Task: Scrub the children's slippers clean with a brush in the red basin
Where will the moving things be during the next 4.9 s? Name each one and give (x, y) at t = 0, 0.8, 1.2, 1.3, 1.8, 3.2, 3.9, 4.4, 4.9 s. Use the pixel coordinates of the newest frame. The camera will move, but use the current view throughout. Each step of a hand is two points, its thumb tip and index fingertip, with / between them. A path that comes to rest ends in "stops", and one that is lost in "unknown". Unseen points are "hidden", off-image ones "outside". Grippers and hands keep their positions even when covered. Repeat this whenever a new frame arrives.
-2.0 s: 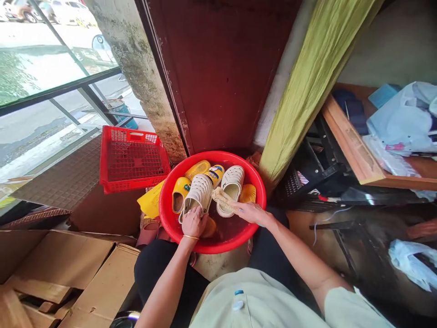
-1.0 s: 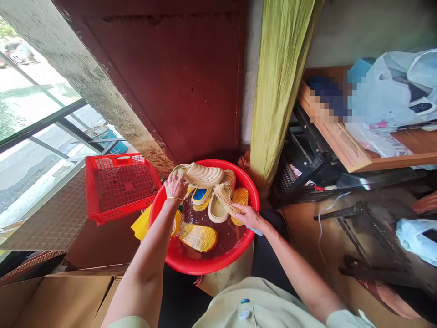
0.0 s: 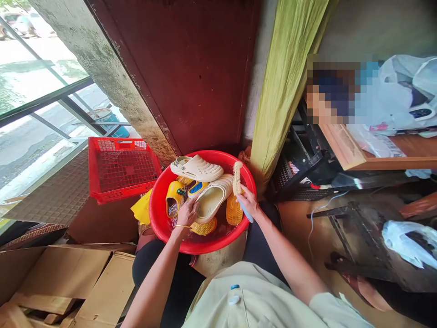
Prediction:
scrub brush: (238, 187) (232, 187) (234, 186) (227, 191) (231, 190) (196, 186) (196, 210) (214, 191) (208, 190)
cream perforated clog: (213, 198) (203, 201) (198, 206) (191, 202) (191, 196) (183, 203) (187, 198) (193, 200) (198, 203)
left hand: (197, 203)/(200, 196) (189, 198)/(193, 195) (176, 210)/(180, 204) (170, 212)/(172, 205) (177, 215)/(178, 209) (177, 204)/(181, 201) (178, 203)/(184, 200) (198, 205)/(197, 210) (185, 199)/(195, 203)
right hand: (237, 195)/(237, 185) (233, 199)/(232, 189) (233, 199)/(233, 188) (233, 205)/(229, 192) (233, 205)/(231, 193) (205, 202)/(196, 192) (211, 217)/(200, 208) (219, 206)/(213, 195) (215, 204)/(208, 192)

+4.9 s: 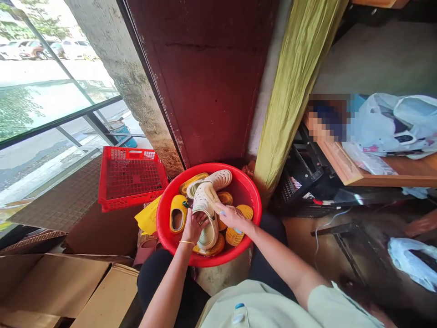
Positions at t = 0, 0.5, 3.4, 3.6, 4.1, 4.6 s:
scrub brush: (215, 200) (240, 196) (240, 212) (236, 208) (236, 205) (228, 201)
cream perforated clog: (206, 212) (197, 200) (204, 211) (204, 210) (197, 204) (196, 201)
left hand: (194, 208)/(202, 212) (202, 206)/(202, 212) (209, 218)/(209, 221) (199, 210)/(203, 216) (189, 205)/(188, 200) (201, 204)/(194, 209)
right hand: (222, 215)/(216, 202) (244, 211)/(240, 201) (251, 228)/(242, 215) (244, 225)/(237, 210) (243, 219)/(238, 208) (235, 216)/(228, 205)

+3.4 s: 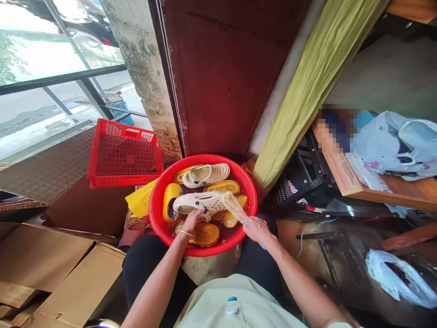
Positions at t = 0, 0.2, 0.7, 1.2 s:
scrub brush: (236, 209) (233, 203) (233, 201) (226, 195)
cream perforated clog: (200, 203) (201, 202) (195, 194) (195, 191)
left hand: (205, 210)/(204, 213) (196, 201)/(198, 207) (187, 194)/(186, 189) (199, 195)/(192, 199)
right hand: (245, 225)/(237, 212) (239, 221)/(234, 206) (239, 215)/(234, 204) (231, 212)/(226, 200)

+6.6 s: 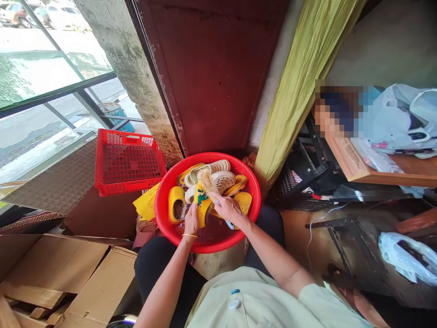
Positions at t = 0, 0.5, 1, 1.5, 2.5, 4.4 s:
scrub brush: (211, 190) (213, 190) (218, 210) (212, 191) (213, 198) (199, 217)
yellow slipper with green dinosaur: (203, 201) (197, 202) (190, 200) (198, 205) (193, 201) (177, 199)
left hand: (195, 203)/(200, 200) (190, 202)/(197, 198) (181, 202)/(196, 198) (191, 204)/(205, 203) (188, 203)/(201, 200) (164, 204)/(184, 193)
right hand: (217, 206)/(211, 192) (217, 205)/(213, 194) (227, 224)/(218, 211) (217, 208)/(210, 195) (220, 214)/(213, 201) (219, 229)/(208, 220)

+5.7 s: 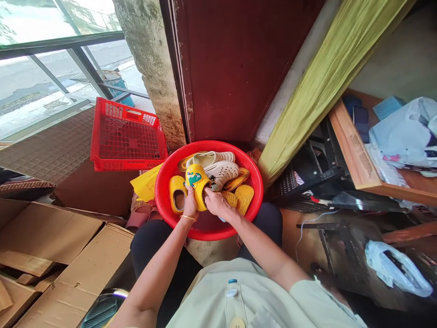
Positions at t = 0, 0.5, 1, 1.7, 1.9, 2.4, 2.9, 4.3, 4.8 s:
scrub brush: (214, 192) (213, 206) (217, 198) (224, 206) (237, 197) (242, 187) (244, 189) (244, 188) (248, 187)
yellow slipper with green dinosaur: (197, 184) (197, 186) (198, 186) (193, 183) (207, 174) (226, 162) (218, 160) (206, 164) (206, 164)
left hand: (192, 187)/(197, 183) (191, 188)/(191, 184) (189, 186)/(195, 184) (194, 185)/(192, 182) (205, 181)/(197, 174) (222, 169)/(212, 159) (212, 158)/(206, 157) (264, 239)/(269, 240) (219, 206)/(224, 198)
right hand: (209, 199)/(204, 193) (220, 215)/(209, 208) (228, 207)/(217, 198) (241, 217)/(230, 213) (249, 212)/(239, 199) (249, 208)/(245, 195) (250, 207)/(247, 194) stops

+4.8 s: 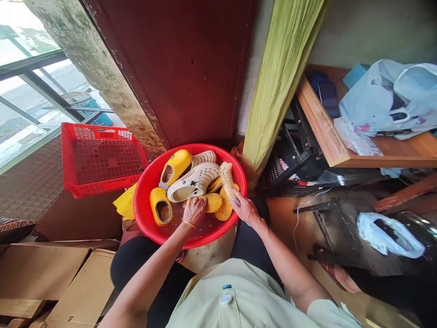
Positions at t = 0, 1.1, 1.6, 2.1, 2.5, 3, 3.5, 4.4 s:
scrub brush: (228, 184) (185, 193) (178, 186) (195, 174) (198, 206) (202, 205) (185, 186) (192, 182)
yellow slide with teal cartoon strap: (206, 203) (173, 205) (178, 201) (178, 197) (170, 203) (174, 207) (181, 209) (189, 205)
left hand: (203, 210)/(208, 200) (177, 205)/(171, 198) (179, 209)/(175, 200) (179, 209)/(172, 200) (167, 204)/(168, 203) (177, 207)/(179, 204) (182, 207)/(183, 205) (177, 213)/(178, 200)
right hand: (233, 203)/(231, 190) (200, 204)/(193, 195) (197, 196)/(186, 187) (204, 192)/(196, 181) (216, 213)/(206, 208) (217, 212)/(208, 206) (198, 200)/(189, 190) (209, 195)/(201, 185)

